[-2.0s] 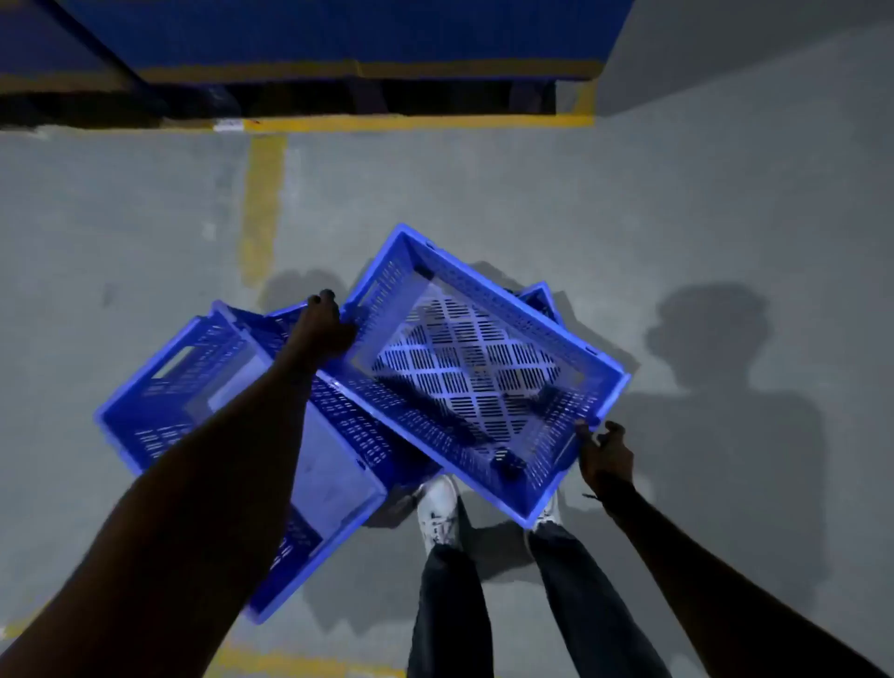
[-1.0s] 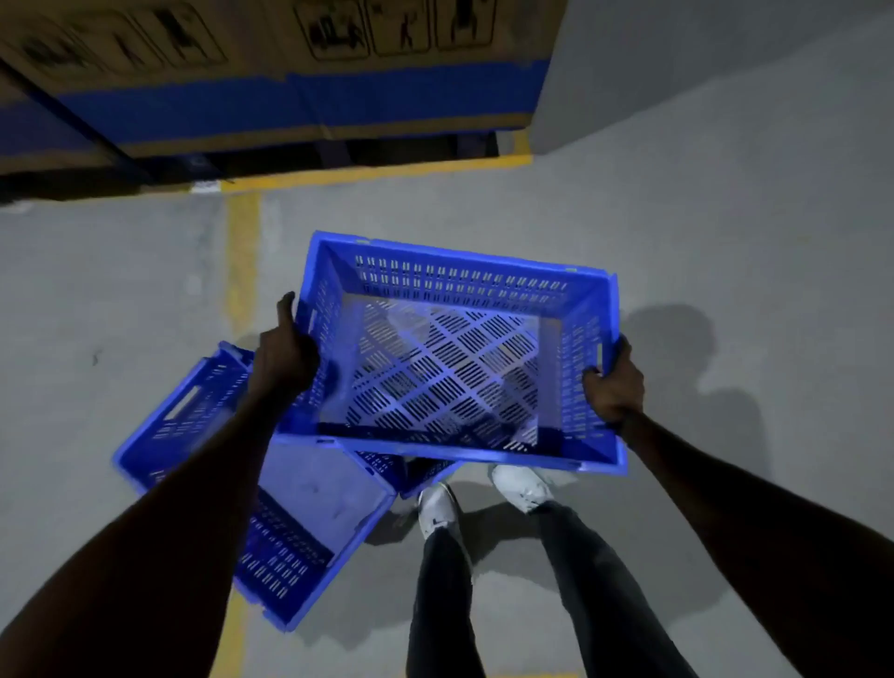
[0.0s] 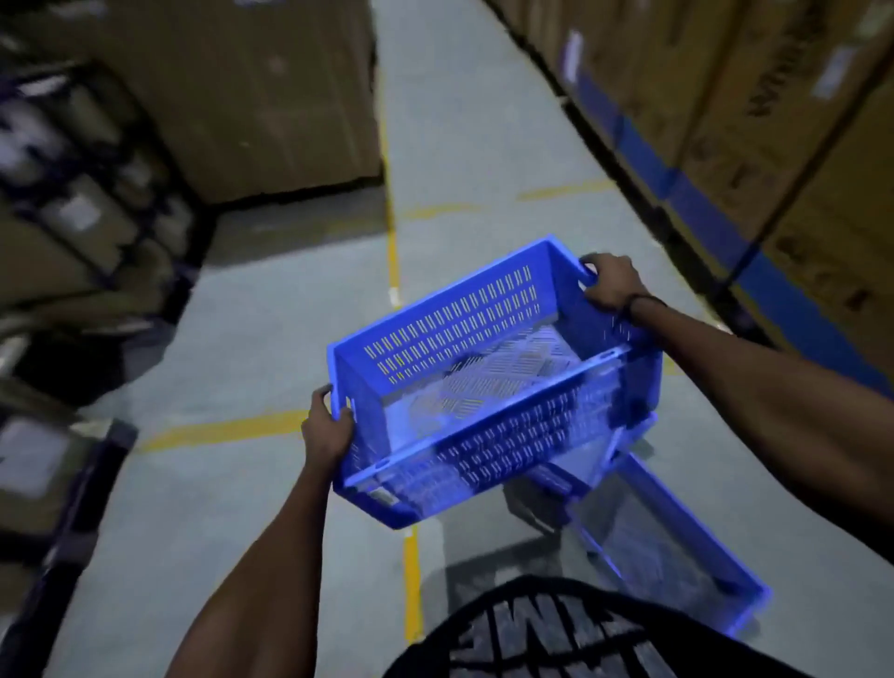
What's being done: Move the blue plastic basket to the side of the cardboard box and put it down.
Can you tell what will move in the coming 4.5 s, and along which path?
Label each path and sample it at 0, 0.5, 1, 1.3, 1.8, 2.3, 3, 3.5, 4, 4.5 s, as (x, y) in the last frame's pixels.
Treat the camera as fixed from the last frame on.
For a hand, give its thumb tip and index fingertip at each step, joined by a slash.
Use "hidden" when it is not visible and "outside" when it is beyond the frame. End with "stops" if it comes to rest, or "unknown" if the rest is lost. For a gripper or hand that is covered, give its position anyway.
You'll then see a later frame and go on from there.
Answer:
blue basket with lattice bottom: (492, 384) (254, 460) (147, 460) (105, 464) (110, 499) (144, 526) stops
left hand: (347, 410)/(336, 391) (106, 587)/(84, 574) (66, 620)/(11, 633) (44, 614)/outside (62, 605)/(18, 624) (116, 600)/(79, 619) (154, 566)/(103, 607) (171, 580)/(111, 603) stops
right hand: (589, 297)/(586, 270) (316, 348)/(307, 328) (174, 356)/(151, 344) (134, 363)/(105, 358) (139, 416)/(117, 412) (158, 458)/(141, 454) (166, 477)/(156, 462) (185, 485)/(162, 466) stops

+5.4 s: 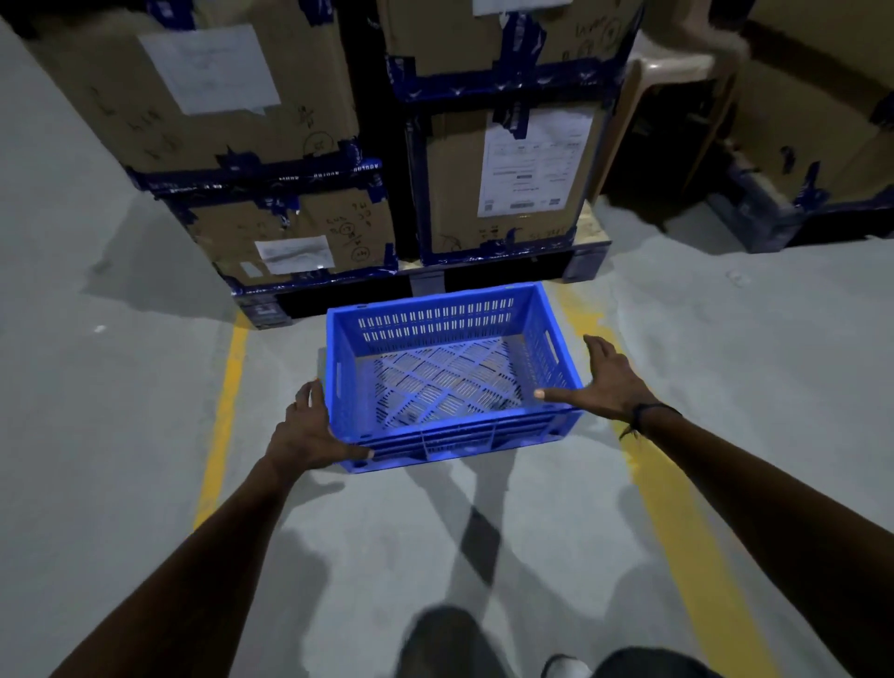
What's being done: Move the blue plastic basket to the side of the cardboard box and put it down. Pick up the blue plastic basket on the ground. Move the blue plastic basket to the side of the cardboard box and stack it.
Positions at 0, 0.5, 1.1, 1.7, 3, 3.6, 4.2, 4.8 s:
left hand: (376, 457)/(322, 382) (55, 438)/(101, 159) unknown

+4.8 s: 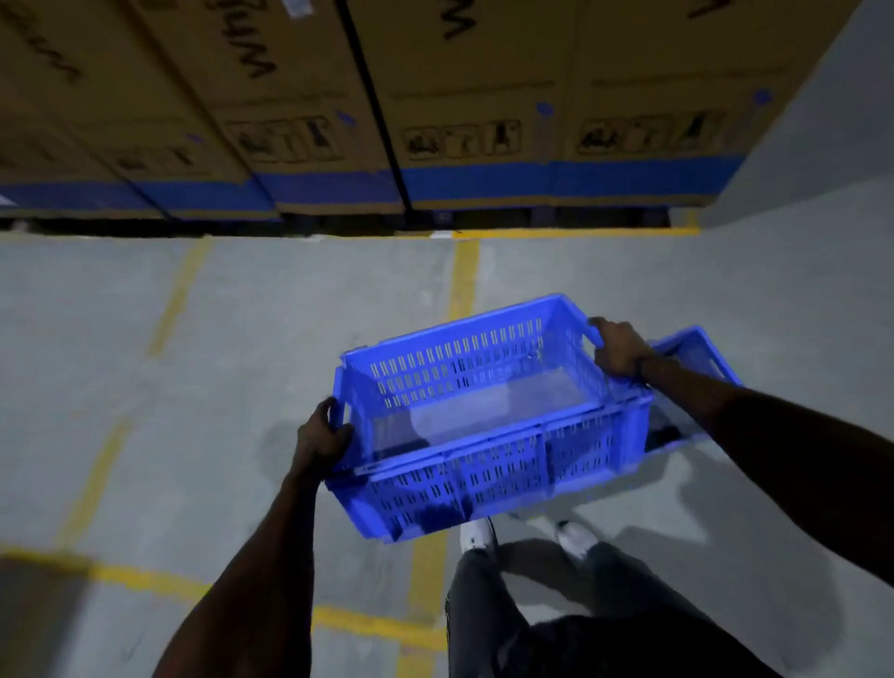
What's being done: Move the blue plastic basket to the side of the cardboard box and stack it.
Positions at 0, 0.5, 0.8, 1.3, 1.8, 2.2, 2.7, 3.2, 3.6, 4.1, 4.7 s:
blue basket with solid bottom: (489, 417) (449, 489) (426, 663) outside outside outside outside outside outside outside outside
left hand: (354, 427)/(334, 407) outside outside outside unknown
right hand: (598, 358)/(595, 330) (469, 333)/(449, 318) (396, 506)/(375, 479) outside outside outside outside outside outside outside outside

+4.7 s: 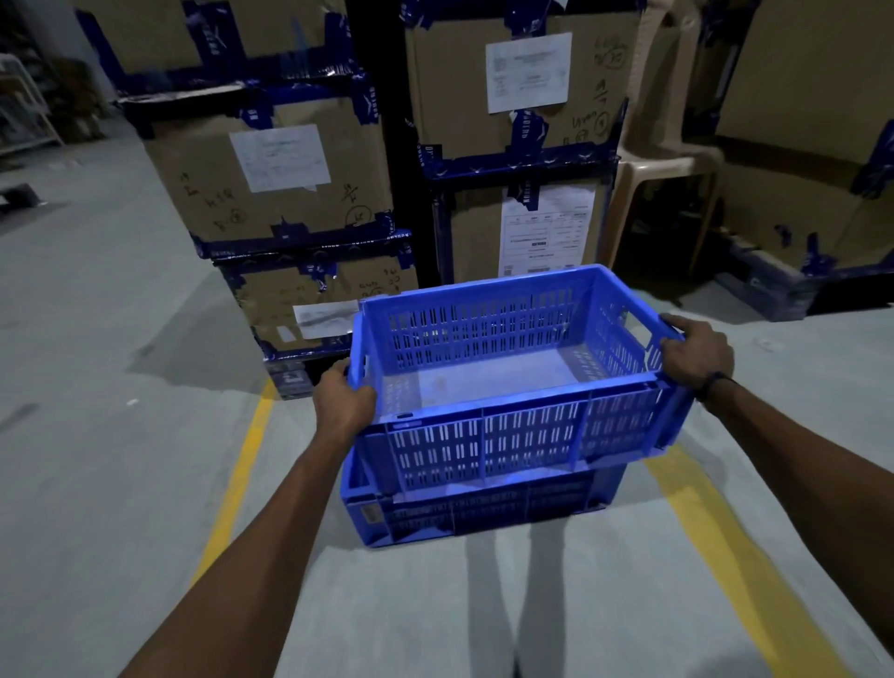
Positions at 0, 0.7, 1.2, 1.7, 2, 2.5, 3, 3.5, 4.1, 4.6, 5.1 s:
blue basket with solid bottom: (514, 380) (491, 374) (474, 377) (473, 379) (473, 379) (474, 380) (477, 373) (477, 357) (471, 335) (470, 331) (467, 329)
left hand: (367, 386)/(362, 361) (346, 379)/(348, 357) (330, 387)/(327, 356) (329, 392)/(319, 357) (330, 386)/(326, 359) (329, 386)/(318, 347) (336, 381)/(325, 348) (340, 385)/(327, 326) (339, 377)/(328, 322) (344, 368)/(327, 316) (352, 375)/(328, 319)
right hand: (667, 342)/(665, 316) (646, 340)/(647, 316) (623, 340)/(626, 317) (619, 341)/(621, 316) (623, 347)/(625, 318) (614, 348)/(618, 310) (608, 344)/(608, 304) (604, 338)/(601, 286) (613, 345)/(604, 281) (600, 337)/(602, 280) (591, 325)/(598, 278)

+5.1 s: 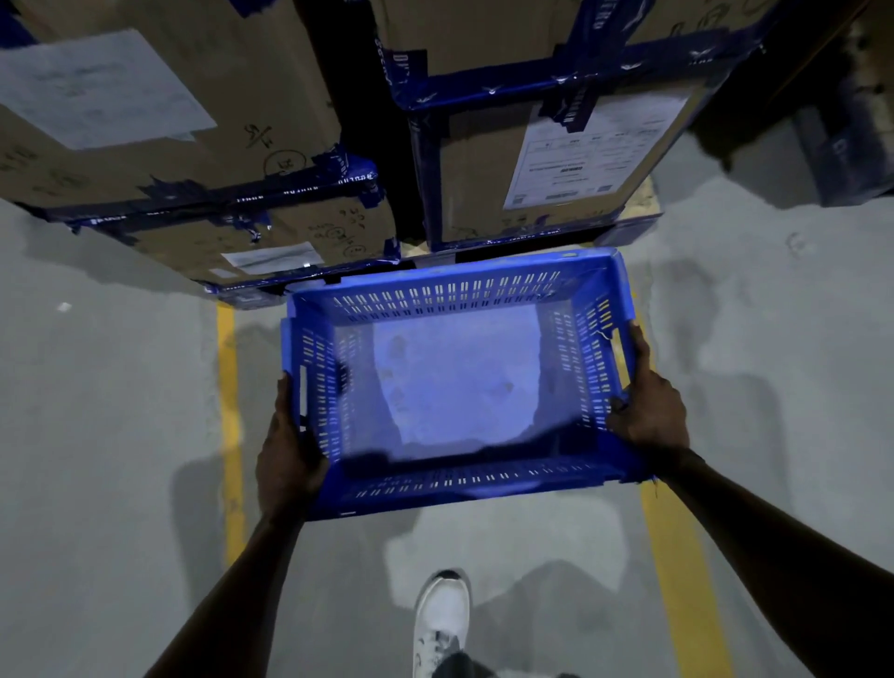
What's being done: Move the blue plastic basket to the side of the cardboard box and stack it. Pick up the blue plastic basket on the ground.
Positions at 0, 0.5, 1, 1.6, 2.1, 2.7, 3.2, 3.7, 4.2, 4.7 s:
left hand: (330, 438)/(285, 377) (306, 485)/(296, 440) outside unknown
right hand: (609, 404)/(638, 324) (663, 484)/(667, 438) unknown

